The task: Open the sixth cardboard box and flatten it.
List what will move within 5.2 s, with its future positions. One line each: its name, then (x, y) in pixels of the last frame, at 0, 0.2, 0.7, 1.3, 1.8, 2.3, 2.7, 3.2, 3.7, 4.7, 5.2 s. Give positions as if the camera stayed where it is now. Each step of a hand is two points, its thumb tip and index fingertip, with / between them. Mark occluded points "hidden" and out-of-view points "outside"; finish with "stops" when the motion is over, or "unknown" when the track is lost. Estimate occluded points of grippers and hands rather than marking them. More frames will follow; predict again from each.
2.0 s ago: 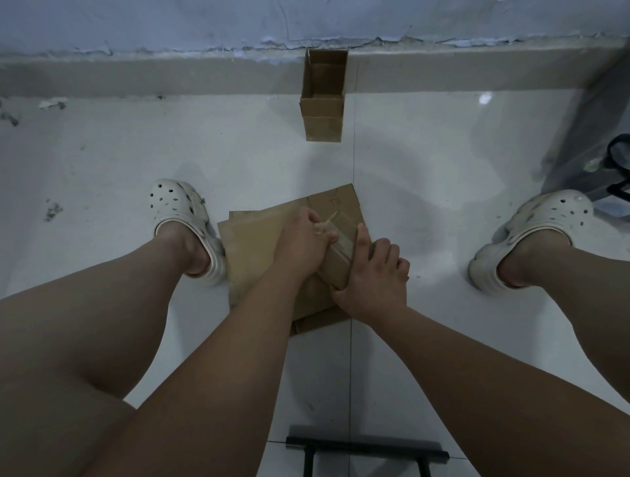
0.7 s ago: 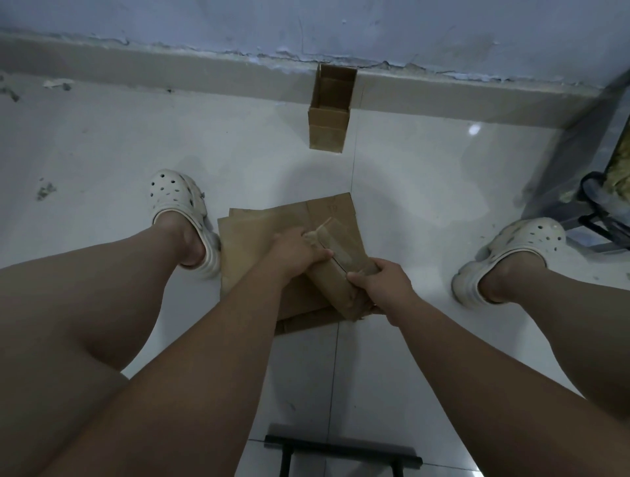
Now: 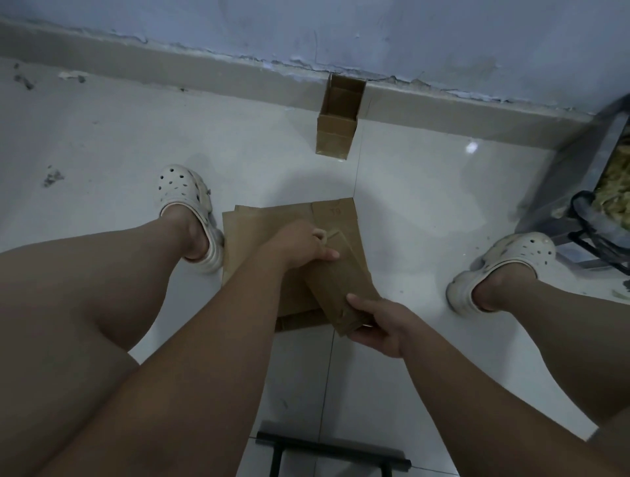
brown cardboard box: (340, 280) (341, 273) (333, 255) (339, 256) (347, 254) (342, 255) (343, 259) (338, 253) (338, 250) (341, 251) (335, 248)
crumpled packing tape: (320, 234) (312, 225) (280, 246) (294, 243) (298, 244) (302, 246) (305, 247) (303, 242) (303, 238) hidden hidden
left hand: (341, 253)/(328, 243) (335, 238)/(317, 230) (296, 233)/(285, 250) (308, 235)/(292, 233) (321, 235)/(308, 237) (312, 236)/(299, 242) (316, 239)/(301, 244) (310, 235)/(297, 239) (308, 230)/(296, 237) stops
right hand: (342, 301)/(348, 305) (348, 289)/(357, 300) (374, 256)/(373, 248) (383, 263)/(377, 258) (366, 267)/(385, 251) (363, 273)/(378, 258) (368, 271)/(375, 258) (355, 281)/(369, 255) (380, 288)/(372, 258) (364, 267)/(355, 254) (333, 270)/(343, 249)

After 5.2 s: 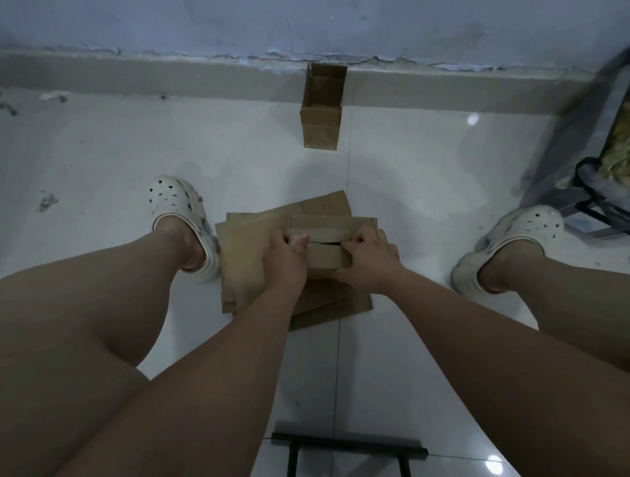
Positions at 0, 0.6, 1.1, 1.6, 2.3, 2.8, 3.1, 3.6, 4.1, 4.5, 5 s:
brown cardboard box: (329, 246) (331, 239) (330, 237) (329, 244) (333, 243) (324, 248) (317, 250) (315, 254) (328, 263) (332, 258) (351, 272)
crumpled packing tape: hidden (300, 243) (296, 244) (293, 244) (295, 244) (280, 230) (271, 222) (294, 233) (318, 240) (316, 239) (329, 215)
left hand: (303, 229)/(293, 238) (318, 240)/(292, 238) (309, 235)/(295, 236) (307, 233)/(292, 237) (304, 232)/(285, 234) (281, 229)/(290, 231) (293, 219)/(289, 224) (286, 227)/(282, 230) (307, 234)/(309, 239) (301, 240)/(310, 243) (322, 223)/(331, 215)
right hand: (329, 268)/(338, 245) (315, 266)/(320, 238) (334, 252)/(328, 224) (351, 229)/(348, 202) (363, 218)/(353, 214) (329, 238)/(326, 206) (323, 254)/(320, 215) (320, 243)/(314, 214) (320, 243)/(315, 213) (318, 245)/(314, 214) (322, 233)/(323, 232)

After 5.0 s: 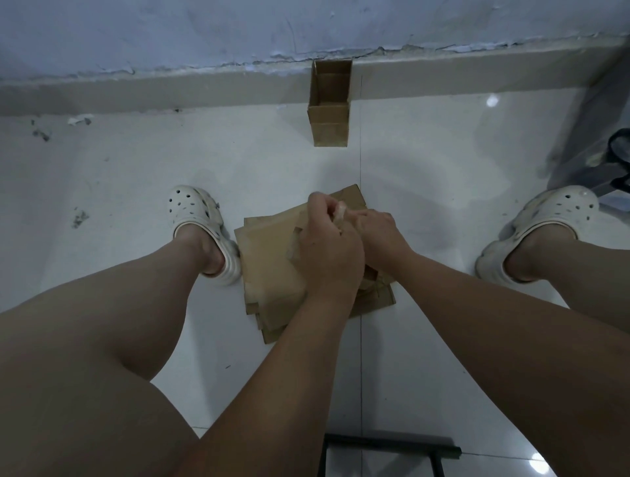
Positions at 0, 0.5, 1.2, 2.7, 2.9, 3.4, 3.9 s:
brown cardboard box: (366, 268) (346, 250) (319, 251) (342, 243) (330, 223) (345, 246) (347, 238)
crumpled packing tape: (339, 211) (286, 227) (405, 217) (352, 227) (346, 237) (355, 170) (303, 188)
left hand: (332, 220)/(340, 211) (291, 228)/(291, 214) (411, 210)/(416, 221) (354, 196)/(315, 193) (360, 251)/(335, 232) (368, 181)/(379, 193) (312, 185)/(317, 188)
right hand: (335, 230)/(336, 229) (354, 248)/(366, 216) (362, 250)/(378, 225) (337, 256)/(346, 205) (335, 257)/(351, 207) (355, 268)/(370, 210) (369, 217)/(369, 204)

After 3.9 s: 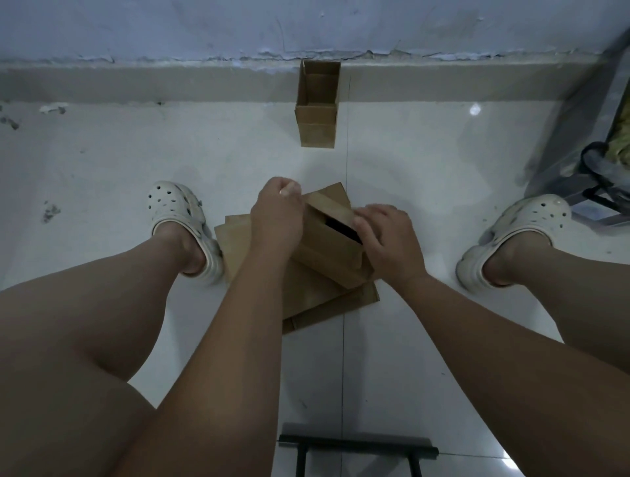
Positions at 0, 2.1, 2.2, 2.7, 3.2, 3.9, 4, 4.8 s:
brown cardboard box: (332, 240) (341, 233) (341, 232) (343, 198) (329, 194) (344, 185) (344, 189) (320, 249)
left hand: (297, 185)/(302, 189) (306, 241)/(324, 232) (304, 245)/(320, 240) (274, 226)/(295, 229) (300, 219)/(297, 224) (284, 252)/(292, 214) (287, 249)/(294, 217) (304, 232)/(312, 238)
right hand: (353, 219)/(354, 207) (367, 236)/(345, 212) (379, 230)/(358, 211) (412, 189)/(400, 179) (382, 194)/(359, 150) (390, 168)/(369, 182) (387, 188)/(379, 186) (358, 267)/(372, 252)

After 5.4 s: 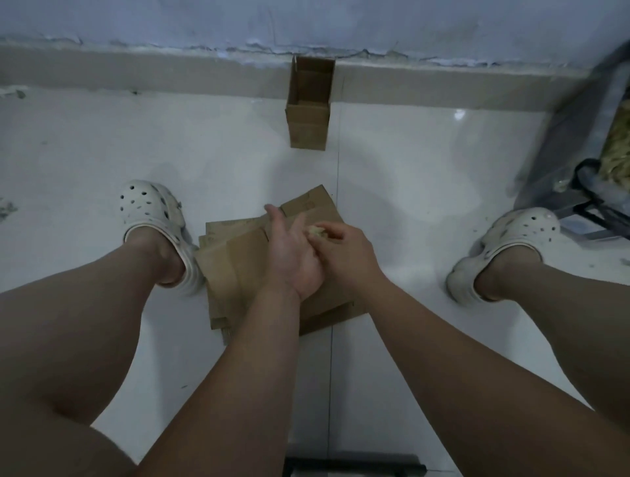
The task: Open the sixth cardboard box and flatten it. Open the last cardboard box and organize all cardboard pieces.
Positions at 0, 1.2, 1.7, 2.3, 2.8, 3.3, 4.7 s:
small narrow brown cardboard box: (310, 103) (310, 103) (310, 103) (310, 103) (312, 93) (313, 99) (363, 261)
crumpled packing tape: (316, 232) (613, 151) hidden hidden hidden hidden hidden
left hand: (271, 201)/(313, 211) (429, 171)/(463, 156) (456, 180)/(490, 168) (425, 178)/(435, 168) (316, 130)/(313, 116) (316, 139)/(312, 135) (329, 253)/(326, 246)
right hand: (308, 232)/(308, 222) (611, 153)/(619, 144) unknown

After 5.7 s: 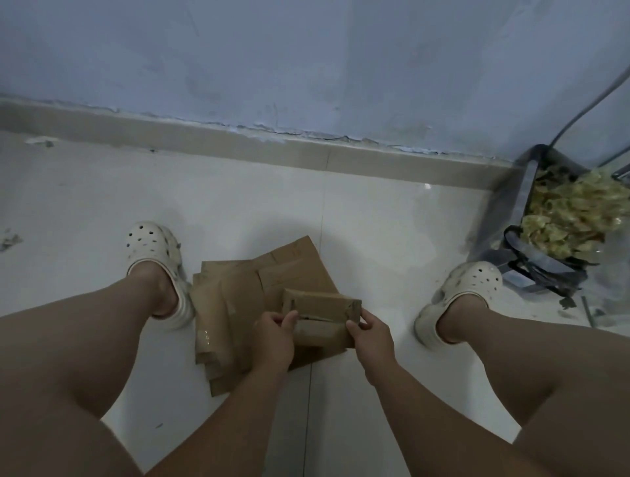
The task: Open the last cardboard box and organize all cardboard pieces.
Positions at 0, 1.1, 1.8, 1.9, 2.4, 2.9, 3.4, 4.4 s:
small narrow brown cardboard box: (321, 319) (318, 324) (315, 328) (316, 328) (316, 329) (316, 330) (315, 331) (312, 326)
left hand: (291, 308)/(288, 320) (295, 318)/(293, 331) (304, 331)/(302, 302) (306, 327)/(305, 307) (306, 327)/(306, 314) (306, 330)/(307, 311) (309, 313)/(304, 312) (288, 301)/(290, 314)
right hand: (347, 323)/(347, 307) (334, 343)/(342, 300) (311, 365)/(326, 308) (311, 364)/(325, 309) (312, 362)/(325, 312) (313, 364)/(325, 312) (316, 359)/(324, 309) (315, 356)/(321, 303)

